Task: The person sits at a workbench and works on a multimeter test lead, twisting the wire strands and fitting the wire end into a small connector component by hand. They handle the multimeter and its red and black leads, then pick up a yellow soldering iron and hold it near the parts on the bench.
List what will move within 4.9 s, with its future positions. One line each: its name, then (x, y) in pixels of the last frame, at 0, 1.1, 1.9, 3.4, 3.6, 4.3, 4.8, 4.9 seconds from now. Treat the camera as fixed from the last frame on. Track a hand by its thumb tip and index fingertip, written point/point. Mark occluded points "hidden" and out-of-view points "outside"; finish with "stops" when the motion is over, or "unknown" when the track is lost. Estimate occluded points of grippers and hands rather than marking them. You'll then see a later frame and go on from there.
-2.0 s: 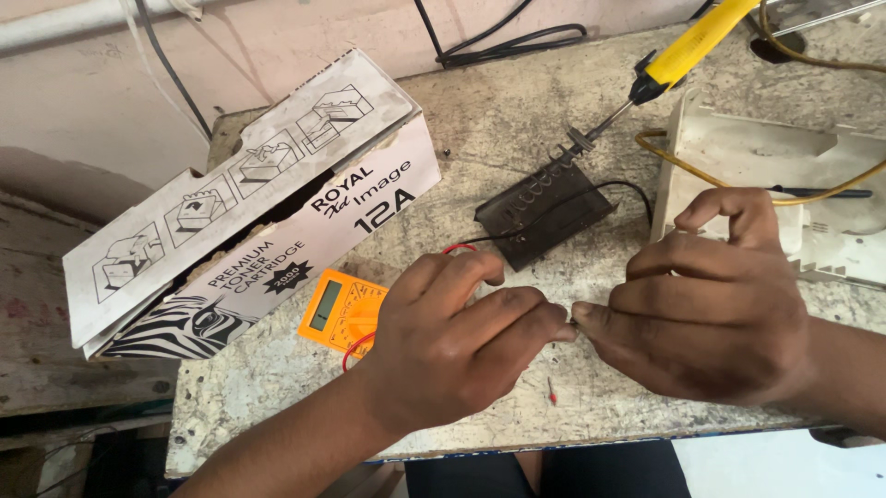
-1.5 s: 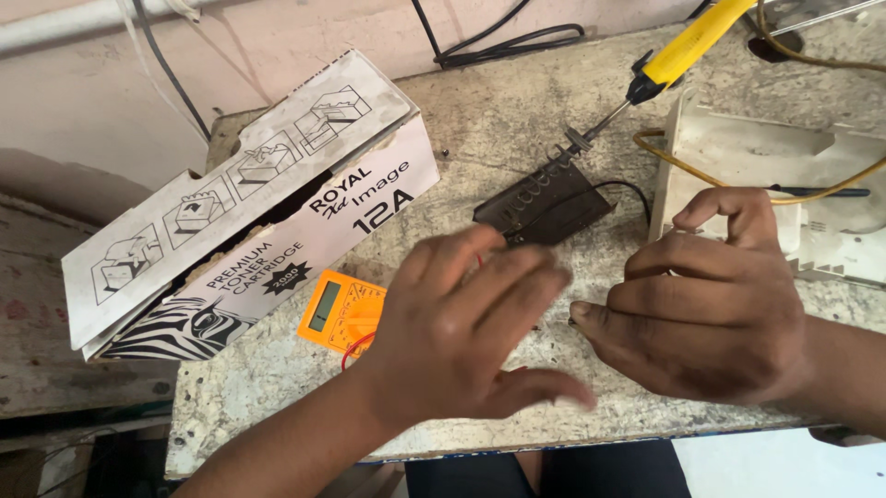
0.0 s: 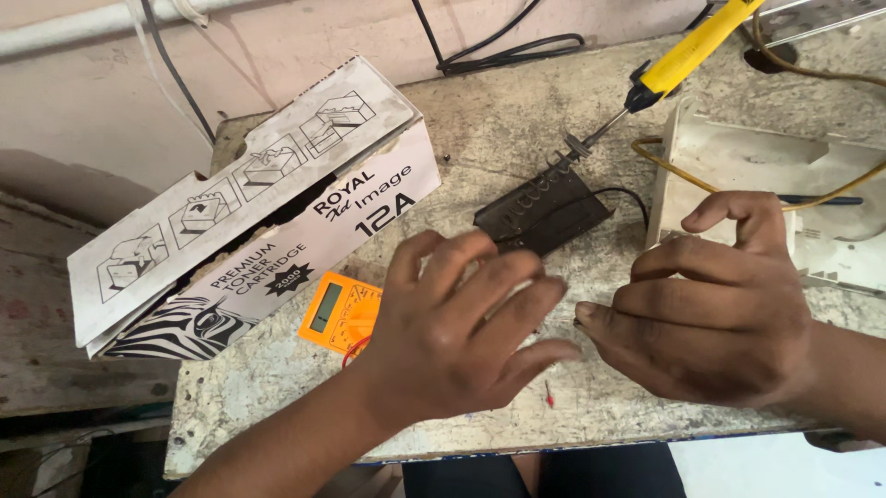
small black and metal connector: (577, 322) (577, 324) (572, 323) hidden (529, 331) stops
left hand: (584, 350)/(552, 282) (577, 334)/(550, 309) (569, 333)/(556, 305) (572, 353)/(504, 333) (576, 395)/(515, 312) (566, 343)/(527, 315) (541, 326)/(536, 311) (567, 330)/(529, 308)
right hand: (582, 318)/(611, 334) (583, 317)/(610, 329) (584, 322)/(605, 329) (595, 350)/(597, 346) (594, 352)/(589, 336) (597, 337)/(595, 338) (598, 336)/(594, 333) (605, 334)/(595, 333)

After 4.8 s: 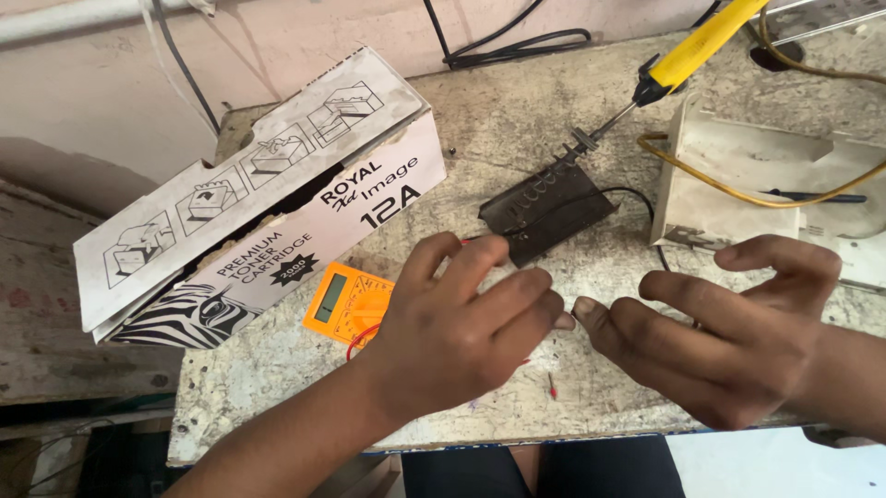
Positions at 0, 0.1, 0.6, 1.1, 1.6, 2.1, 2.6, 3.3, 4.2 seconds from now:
small black and metal connector: (534, 322) (534, 322) (534, 322) (534, 322) (543, 318) (552, 314) (561, 309) (561, 310) (564, 321)
left hand: (546, 318)/(541, 303) (571, 322)/(534, 300) (546, 315)/(554, 297) (552, 304)/(524, 300) (521, 343)/(520, 326) (528, 350)/(531, 332) (555, 322)/(567, 301) (557, 320)/(564, 302) (556, 333)/(564, 318)
right hand: (602, 328)/(597, 326) (609, 327)/(598, 325) (603, 325)/(601, 321) (605, 319)/(609, 325) (630, 263)/(629, 247) (654, 236)/(620, 228) (604, 319)/(605, 297) (589, 325)/(592, 298) (617, 323)/(616, 313)

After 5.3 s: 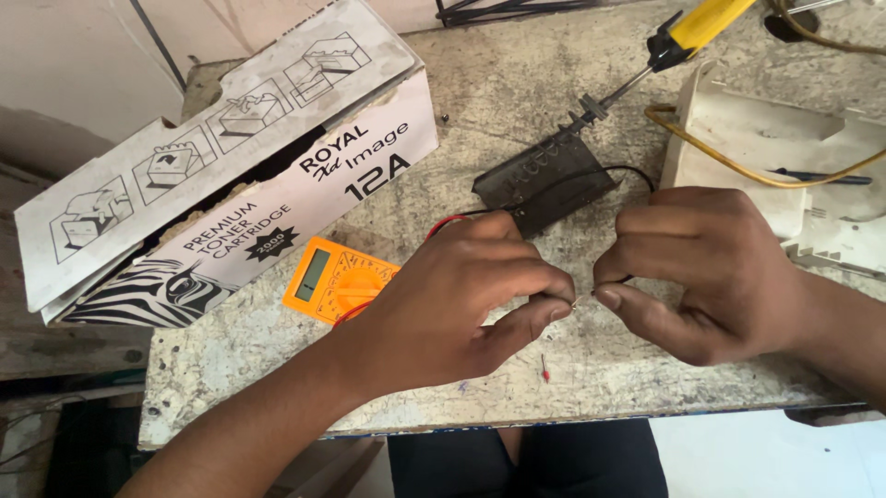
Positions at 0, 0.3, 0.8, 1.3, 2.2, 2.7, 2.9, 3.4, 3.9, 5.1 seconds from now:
black multimeter test lead: (635, 170) (638, 171) (641, 170) (640, 170) (638, 171) (638, 171) (640, 171) (650, 170) (654, 169) (651, 177)
small black and metal connector: (572, 306) (569, 293) (562, 282) (556, 271) (560, 281) (562, 280) (567, 280) (563, 291) stops
left hand: (564, 322)/(564, 305) (562, 310)/(558, 293) (548, 290)/(547, 264) (533, 280)/(550, 263) (536, 295)/(549, 283) (553, 295)/(549, 278) (554, 294)/(553, 272) (544, 302)/(554, 286) (546, 305)/(556, 283) (540, 313)/(554, 297)
right hand: (610, 294)/(614, 286) (606, 294)/(610, 287) (576, 312)/(578, 303) (598, 295)/(607, 279) (597, 282)/(606, 268) (592, 280)/(604, 270) (589, 278)/(598, 266) (582, 285)/(589, 270) (578, 305)/(578, 286) (581, 292)/(586, 272)

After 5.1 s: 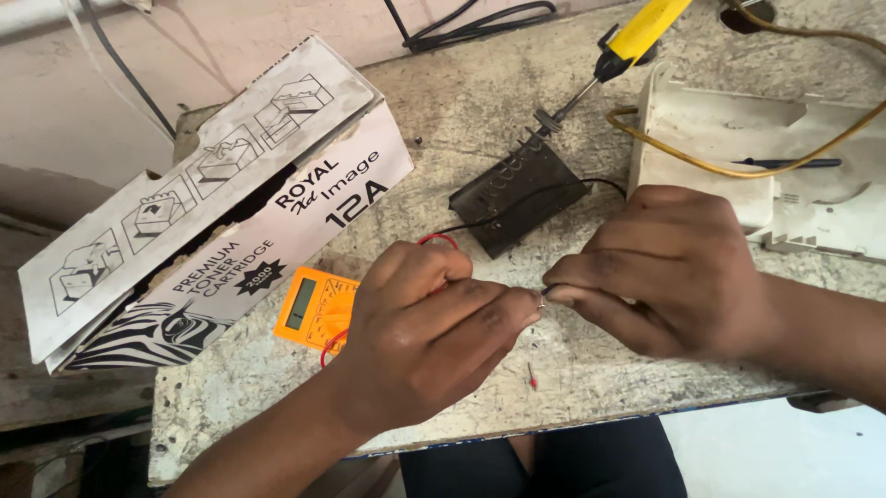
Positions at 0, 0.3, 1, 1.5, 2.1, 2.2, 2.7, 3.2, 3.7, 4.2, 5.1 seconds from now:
black multimeter test lead: (609, 183) (612, 181) (616, 187) (612, 187) (591, 183) (591, 183) (599, 185) (607, 186) stops
left hand: (517, 323)/(526, 307) (517, 318)/(524, 292) (503, 294)/(516, 280) (512, 293)/(516, 276) (515, 303)/(520, 280) (515, 301)/(519, 278) (522, 302)/(517, 282) (508, 297)/(513, 286) (508, 302)/(518, 278) (500, 295)/(511, 273) (520, 301)/(512, 289)
right hand: (557, 298)/(560, 279) (547, 318)/(546, 290) (553, 319)/(545, 299) (555, 324)/(547, 295) (543, 339)/(535, 286) (543, 336)/(536, 283) (543, 322)/(543, 297) (553, 313)/(533, 292) (549, 310)/(531, 292) (542, 328)/(530, 305) (542, 313)/(547, 295)

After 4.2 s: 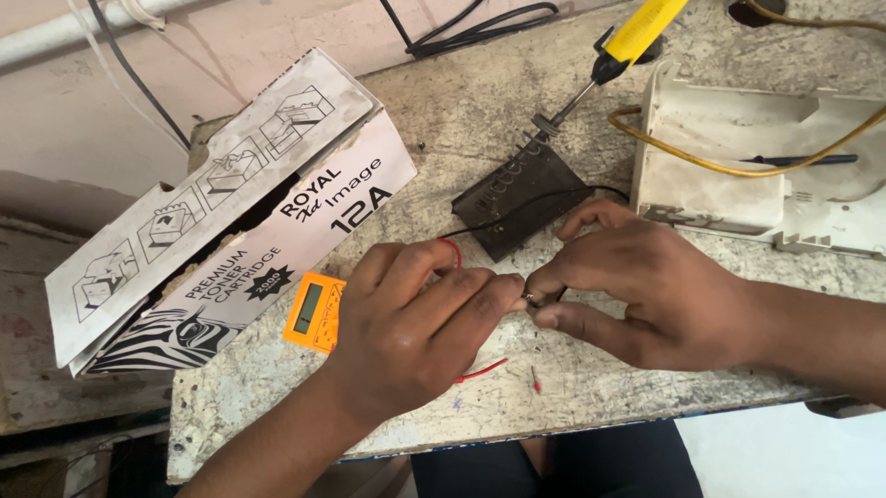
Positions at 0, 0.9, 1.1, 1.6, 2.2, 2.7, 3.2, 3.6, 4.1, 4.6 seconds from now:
black multimeter test lead: (609, 188) (608, 190) (599, 189) (592, 188) (594, 195) (583, 194) (587, 192) (587, 192) (591, 193) (594, 195)
small black and metal connector: (526, 297) (528, 302) (528, 306) (539, 325) hidden hidden hidden hidden (541, 327) (546, 324)
left hand: (500, 299)/(510, 278) (519, 306)/(512, 294) (515, 310)/(513, 304) (516, 320)/(524, 313) (536, 325)/(531, 324) (536, 313)/(532, 317) (538, 312)/(534, 316) (539, 312)/(531, 318) (538, 320)/(529, 329) (536, 321)/(530, 335)
right hand: (543, 332)/(532, 309) (543, 317)/(546, 300) (547, 323)/(551, 310) (554, 340)/(562, 330) (554, 343)/(543, 339) (553, 351)/(557, 339) (540, 335)/(556, 321) (544, 328)/(561, 318) (545, 341)/(563, 326) (551, 333)/(560, 333)

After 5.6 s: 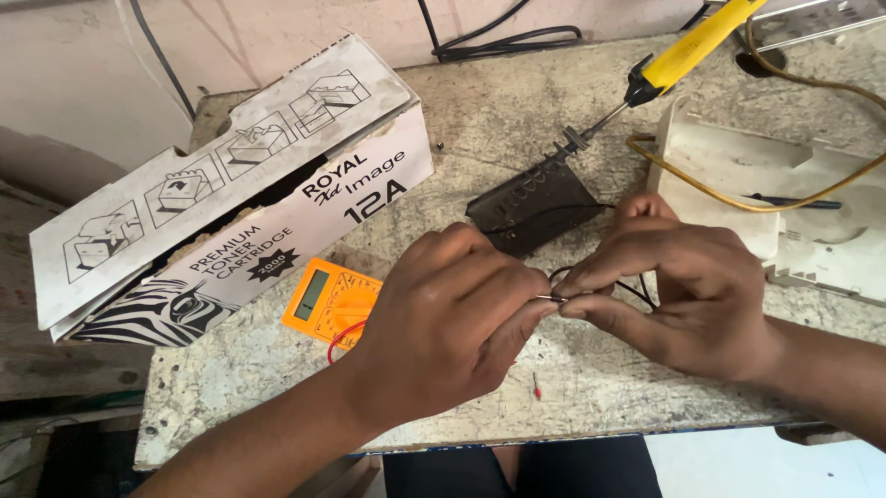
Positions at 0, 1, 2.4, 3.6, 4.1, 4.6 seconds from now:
left hand: (547, 310)/(538, 296) (519, 317)/(537, 307) (520, 311)/(535, 297) (527, 318)/(537, 310) (524, 323)/(553, 295) (535, 318)/(554, 304)
right hand: (580, 314)/(595, 284) (576, 312)/(560, 287) (576, 311)/(565, 301) (564, 321)/(574, 307) (567, 319)/(570, 300) (564, 319)/(559, 304)

